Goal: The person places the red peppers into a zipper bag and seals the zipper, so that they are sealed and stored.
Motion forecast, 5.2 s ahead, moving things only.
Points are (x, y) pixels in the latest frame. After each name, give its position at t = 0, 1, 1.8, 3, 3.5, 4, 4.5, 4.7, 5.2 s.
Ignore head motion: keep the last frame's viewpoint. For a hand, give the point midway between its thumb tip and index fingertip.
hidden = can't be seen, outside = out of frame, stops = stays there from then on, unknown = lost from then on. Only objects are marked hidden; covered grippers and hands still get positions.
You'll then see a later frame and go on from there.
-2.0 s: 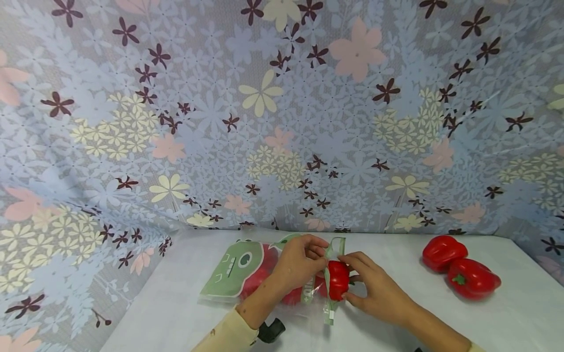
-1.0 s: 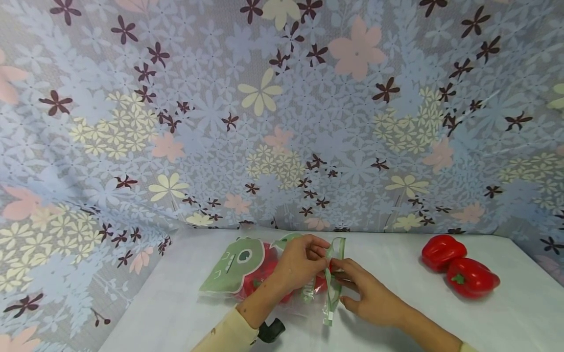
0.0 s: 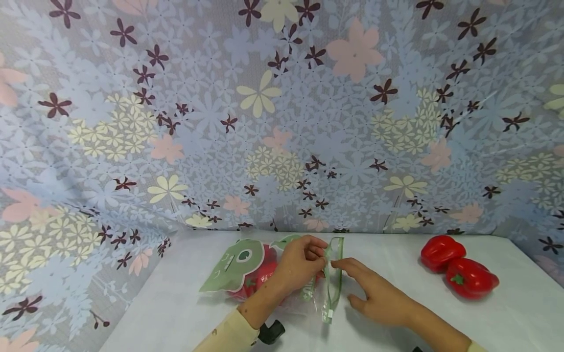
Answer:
red bell pepper: (441, 252) (441, 252) (440, 254) (423, 249) (408, 248) (384, 258) (367, 268) (359, 274) (349, 283)
right hand: (344, 277) (407, 242) (429, 247) (417, 250) (402, 249) (381, 259) (362, 268) (356, 274) (348, 279)

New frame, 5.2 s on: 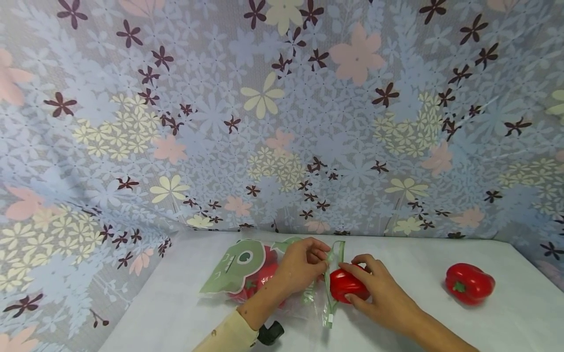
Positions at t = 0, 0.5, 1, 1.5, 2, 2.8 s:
red bell pepper: (350, 285) (340, 286) (333, 288) (322, 292) (306, 296) (304, 297)
right hand: (348, 281) (347, 280) (343, 284) (337, 287) (330, 292) (341, 291)

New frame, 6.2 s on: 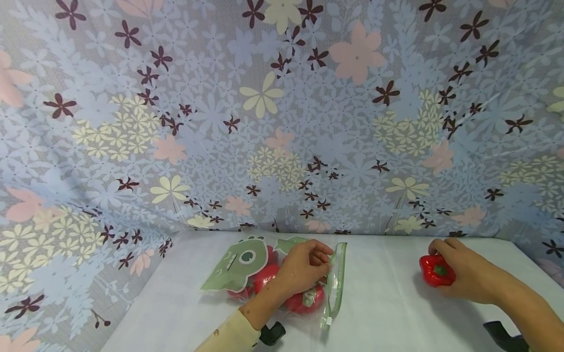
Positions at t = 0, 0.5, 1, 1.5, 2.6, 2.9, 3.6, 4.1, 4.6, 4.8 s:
red bell pepper: (305, 296) (305, 296) (305, 296) (305, 296) (305, 296) (305, 296) (286, 298) (287, 297) (292, 294) (293, 293)
red bell pepper: (439, 270) (423, 267) (401, 265) (373, 267) (338, 282) (327, 281) hidden hidden hidden hidden
right hand: (436, 271) (420, 270) (400, 267) (378, 266) (347, 281) (340, 278) (326, 269) (327, 264) (341, 272) (346, 278)

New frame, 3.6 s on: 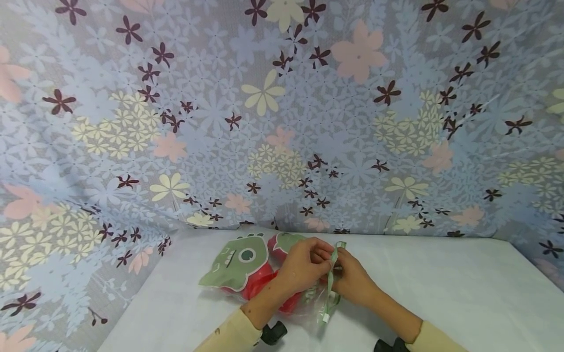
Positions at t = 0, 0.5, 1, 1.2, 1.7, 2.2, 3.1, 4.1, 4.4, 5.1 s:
red bell pepper: (287, 296) (289, 295) (292, 292) (294, 291) (297, 288) (296, 286) (300, 275) stops
left hand: (339, 257) (339, 255) (336, 251) (336, 249) (334, 245) (336, 244) (353, 284) (356, 312) (351, 304) (349, 307)
right hand: (326, 268) (327, 263) (341, 271) (345, 276) (344, 295) (340, 299) (350, 293) (348, 289) (348, 293) (348, 300)

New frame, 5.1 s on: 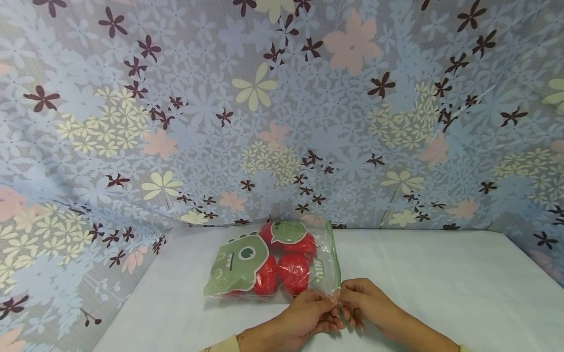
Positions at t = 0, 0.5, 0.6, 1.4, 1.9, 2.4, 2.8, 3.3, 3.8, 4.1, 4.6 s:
clear zipper bag with green dinosaur print: (274, 262) (275, 262) (276, 262) (280, 263) (282, 264) (285, 264) (287, 263) (291, 262) stops
red bell pepper: (264, 276) (265, 276) (265, 276) (270, 277) (273, 277) (274, 276) (275, 276) (279, 274) (280, 274) stops
red bell pepper: (293, 273) (295, 273) (295, 273) (300, 274) (302, 275) (305, 275) (306, 275) (310, 274) (311, 274) stops
red bell pepper: (297, 242) (297, 243) (298, 243) (303, 246) (305, 246) (308, 245) (311, 244) (315, 244) (317, 245) stops
left hand: (345, 303) (345, 306) (346, 307) (352, 313) (354, 315) (355, 316) (357, 317) stops
right hand: (344, 297) (345, 284) (346, 283) (347, 267) (347, 256) (347, 244) (349, 236) (355, 228) (355, 236) (355, 244) unknown

